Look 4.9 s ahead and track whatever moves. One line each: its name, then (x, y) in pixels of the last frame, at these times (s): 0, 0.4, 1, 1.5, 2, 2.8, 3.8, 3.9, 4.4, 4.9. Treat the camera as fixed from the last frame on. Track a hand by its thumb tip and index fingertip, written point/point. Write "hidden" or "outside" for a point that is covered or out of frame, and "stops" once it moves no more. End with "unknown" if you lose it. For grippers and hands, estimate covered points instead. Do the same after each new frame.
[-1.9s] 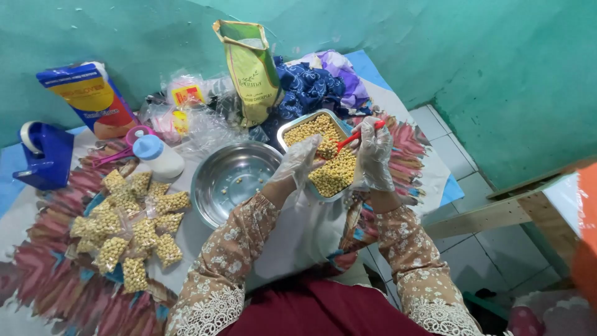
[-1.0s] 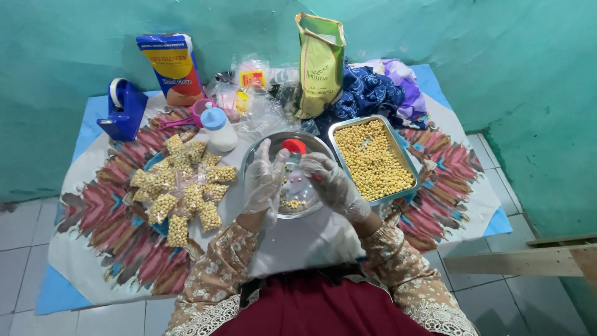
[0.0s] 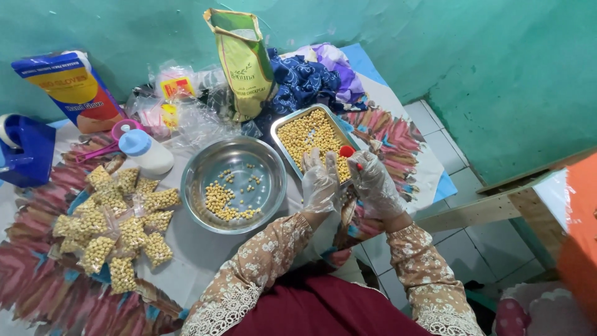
red plastic scoop: (348, 153) (341, 163) (350, 153) (330, 145) (229, 175) (332, 138) (348, 156) (347, 155) (331, 151) (247, 177)
left hand: (332, 157)/(314, 147) (332, 155)/(317, 147) (285, 153)/(282, 148) (287, 145)/(291, 143) (211, 164)/(195, 153) (323, 155)/(310, 145) (310, 145)/(302, 146) (310, 157)/(301, 146) (304, 154)/(295, 146) (203, 169)/(220, 159)
right hand: (351, 160)/(354, 164) (350, 162)/(351, 168) (374, 136)/(366, 144) (354, 124)/(346, 135) (238, 191)/(235, 185) (336, 152)/(334, 152) (376, 138)/(365, 148) (376, 137)/(365, 147) (354, 127)/(344, 141) (260, 157)/(255, 167)

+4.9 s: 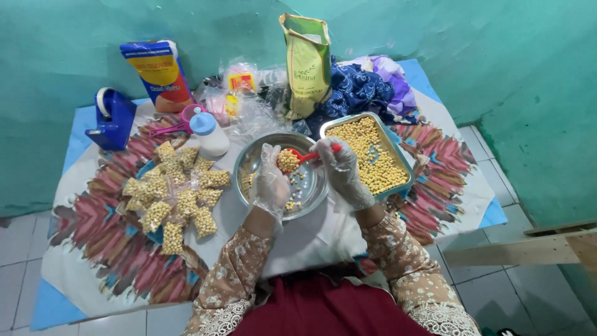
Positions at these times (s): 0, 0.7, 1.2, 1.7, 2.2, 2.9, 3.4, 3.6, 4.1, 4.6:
red plastic scoop: (304, 157) (357, 133) (374, 152) (393, 160) (388, 173) (396, 161) (358, 150) (321, 155) (312, 137) (373, 149)
left hand: (261, 148)/(275, 143) (298, 148)/(285, 140) (370, 156)/(360, 148) (386, 163)/(364, 151) (367, 158)/(354, 149) (345, 148)/(344, 149) (311, 142)/(316, 149) (286, 138)/(291, 138) (270, 149)/(251, 146) (370, 151)/(354, 140)
right hand: (319, 140)/(313, 150) (363, 145)/(362, 142) (383, 154)/(381, 154) (390, 182)/(391, 179) (401, 162)/(394, 172) (429, 141)/(415, 152) (384, 124)/(373, 137) (333, 139)/(329, 147) (318, 158)/(315, 152) (375, 160)/(372, 158)

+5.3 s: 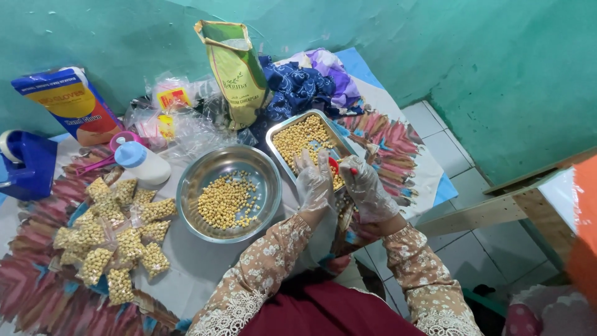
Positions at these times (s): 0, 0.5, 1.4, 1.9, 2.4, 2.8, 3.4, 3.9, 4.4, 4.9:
red plastic scoop: (335, 165) (340, 163) (272, 159) (229, 163) (306, 138) (330, 139) (339, 165) (341, 168) (327, 150) (239, 169)
left hand: (323, 153)/(305, 148) (331, 161)/(323, 149) (237, 155)/(249, 155) (210, 188)/(194, 172) (308, 164)/(300, 152) (327, 148)/(314, 147) (329, 158)/(310, 156) (319, 156)/(308, 146) (287, 158)/(277, 147) (231, 169)/(216, 160)
right hand: (345, 161)/(345, 173) (359, 144)/(353, 153) (286, 140)/(282, 151) (240, 191)/(232, 184) (309, 156)/(308, 153) (336, 150)/(334, 149) (343, 160)/(345, 169) (360, 144)/(349, 156) (349, 124)/(341, 138) (246, 176)/(244, 175)

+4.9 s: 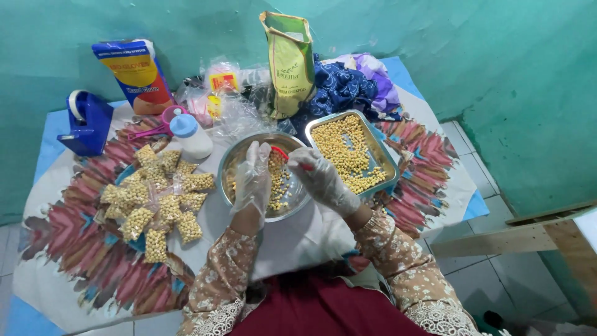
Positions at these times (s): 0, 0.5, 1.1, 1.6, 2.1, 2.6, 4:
red plastic scoop: (283, 155) (333, 133) (359, 159) (353, 159) stops
white squeeze bottle with blue cap: (192, 137) (192, 137) (192, 137) (192, 137) (186, 135) (236, 125) (267, 125)
left hand: (272, 155)/(257, 146) (336, 155)/(340, 145) (353, 178)/(356, 167) (206, 137)/(182, 121) (203, 132)/(171, 116) (251, 142)/(229, 121) (260, 163)/(248, 140)
right hand: (291, 162)/(289, 161) (335, 154)/(332, 152) (352, 153)/(358, 157) (237, 138)/(234, 129) (197, 122)/(204, 128) (231, 109)/(235, 104) (251, 141)/(290, 86)

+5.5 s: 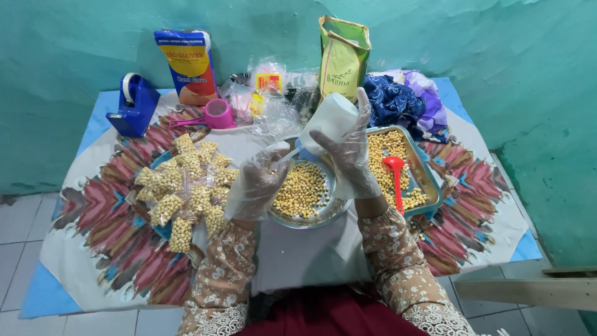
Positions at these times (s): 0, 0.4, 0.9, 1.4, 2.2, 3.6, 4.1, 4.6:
white squeeze bottle with blue cap: (326, 126) (321, 133) (313, 133) (317, 139) (312, 137) (240, 130) stops
left hand: (291, 167)/(290, 152) (289, 161)/(285, 145) (283, 151)/(288, 137) (281, 156)/(288, 143) (293, 164)/(288, 138) (283, 155)/(274, 138) (291, 203)/(293, 180) (286, 185)/(286, 170)
right hand: (307, 127)/(363, 85) (305, 131)/(351, 90) (293, 143)/(334, 96) (294, 149)/(327, 98) (311, 125)/(327, 109) (274, 169)/(273, 135) (305, 198)/(302, 179) (317, 163)/(308, 166)

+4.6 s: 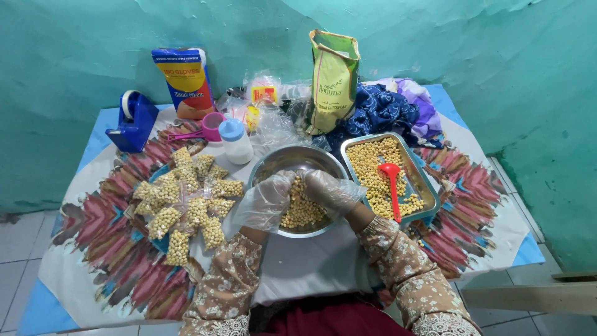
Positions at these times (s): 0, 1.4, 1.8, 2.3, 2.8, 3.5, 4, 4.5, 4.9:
heap of yellow soybeans: (298, 193) (296, 197) (299, 200) (293, 200) (298, 200) (294, 203) (300, 195) (294, 205) (297, 199)
left hand: (282, 195)/(283, 180) (290, 211)/(287, 187) (302, 222)/(285, 190) (283, 206)/(287, 199) (280, 183)/(282, 168) (282, 205)/(283, 191) (286, 188)/(287, 170) (289, 216)/(283, 201) (286, 183)/(295, 188)
right hand: (313, 173)/(303, 176) (310, 177)/(293, 180) (307, 224)/(305, 186) (294, 210)/(298, 205) (297, 184)/(303, 175) (288, 214)/(290, 199) (294, 182)/(291, 169) (286, 225)/(289, 195) (300, 195)/(301, 192)

